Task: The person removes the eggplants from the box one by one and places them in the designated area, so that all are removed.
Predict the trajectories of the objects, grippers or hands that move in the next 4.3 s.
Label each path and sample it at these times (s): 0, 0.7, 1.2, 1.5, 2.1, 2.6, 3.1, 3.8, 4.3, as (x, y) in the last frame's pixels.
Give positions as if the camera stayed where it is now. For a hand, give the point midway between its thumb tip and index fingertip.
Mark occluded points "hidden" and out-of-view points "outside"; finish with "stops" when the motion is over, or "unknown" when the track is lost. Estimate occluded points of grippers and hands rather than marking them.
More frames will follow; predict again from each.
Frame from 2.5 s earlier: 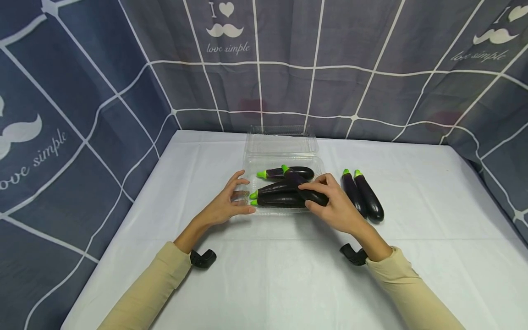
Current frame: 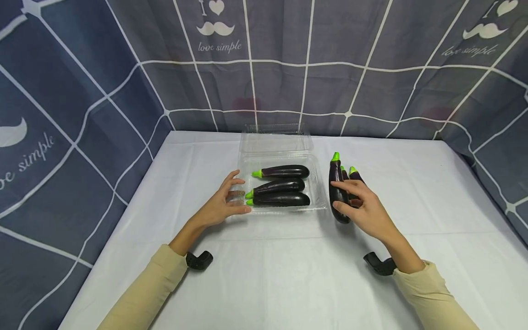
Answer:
dark purple eggplant with green stem: (338, 190) (359, 186) (375, 187) (385, 186) (383, 188) (381, 191) stops
right hand: (333, 193) (357, 189) (373, 188) (381, 185) (383, 188) (379, 192) stops

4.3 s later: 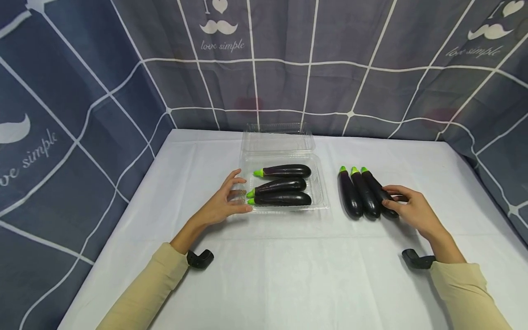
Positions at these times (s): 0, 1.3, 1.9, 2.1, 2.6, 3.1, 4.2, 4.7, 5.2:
right hand: (385, 195) (386, 195) (381, 189) (370, 189) (338, 194) (305, 193) (283, 197) stops

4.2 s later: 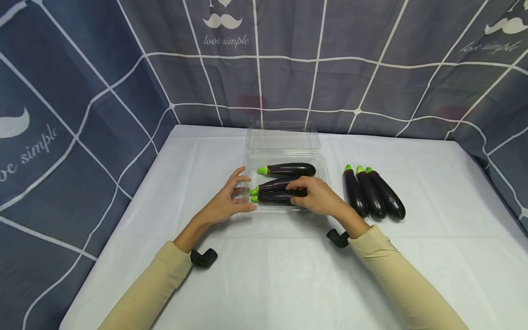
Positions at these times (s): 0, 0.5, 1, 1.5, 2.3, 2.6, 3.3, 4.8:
dark purple eggplant with green stem: (282, 197) (282, 198) (282, 193) (285, 190) (287, 184) (288, 183) (305, 188) (331, 187)
right hand: (287, 196) (287, 198) (287, 194) (290, 190) (292, 186) (293, 185) (307, 188) (330, 188)

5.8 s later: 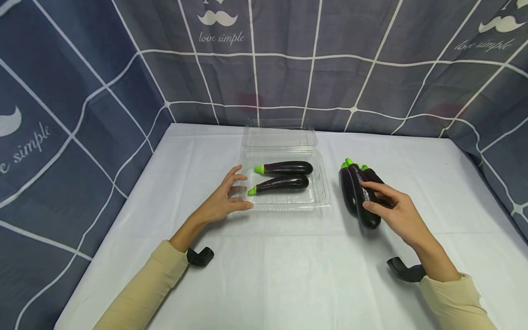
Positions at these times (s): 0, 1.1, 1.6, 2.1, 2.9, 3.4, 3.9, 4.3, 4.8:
dark purple eggplant with green stem: (363, 193) (400, 195) (405, 189) (400, 189) stops
right hand: (362, 193) (401, 195) (405, 186) (403, 186) (397, 188) (401, 189) stops

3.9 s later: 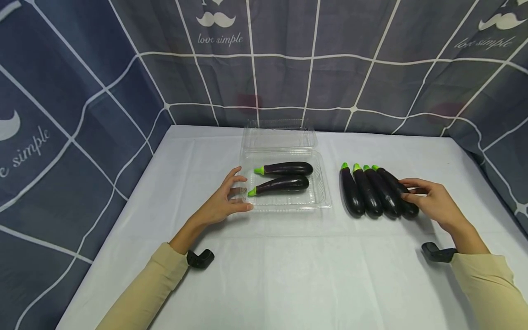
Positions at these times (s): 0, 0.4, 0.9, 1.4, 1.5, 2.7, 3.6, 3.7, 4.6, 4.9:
right hand: (402, 188) (402, 188) (405, 187) (400, 186) (396, 185) (342, 188) (303, 190) (297, 188) (285, 185) (282, 189)

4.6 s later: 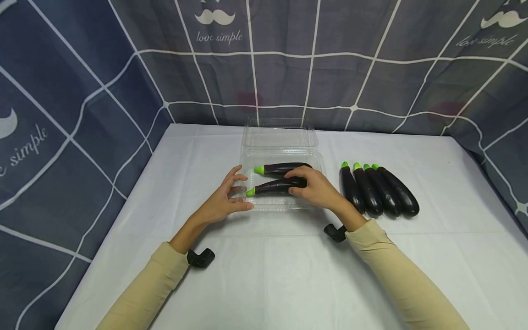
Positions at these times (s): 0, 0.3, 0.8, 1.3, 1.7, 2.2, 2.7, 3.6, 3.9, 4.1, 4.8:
dark purple eggplant with green stem: (278, 186) (277, 188) (277, 189) (277, 189) (278, 186) (280, 183) (293, 178) (313, 177) (317, 179) (323, 180) (338, 184)
right hand: (285, 184) (282, 188) (283, 189) (284, 190) (284, 188) (287, 186) (297, 181) (316, 179) (320, 181) (323, 183) (337, 190)

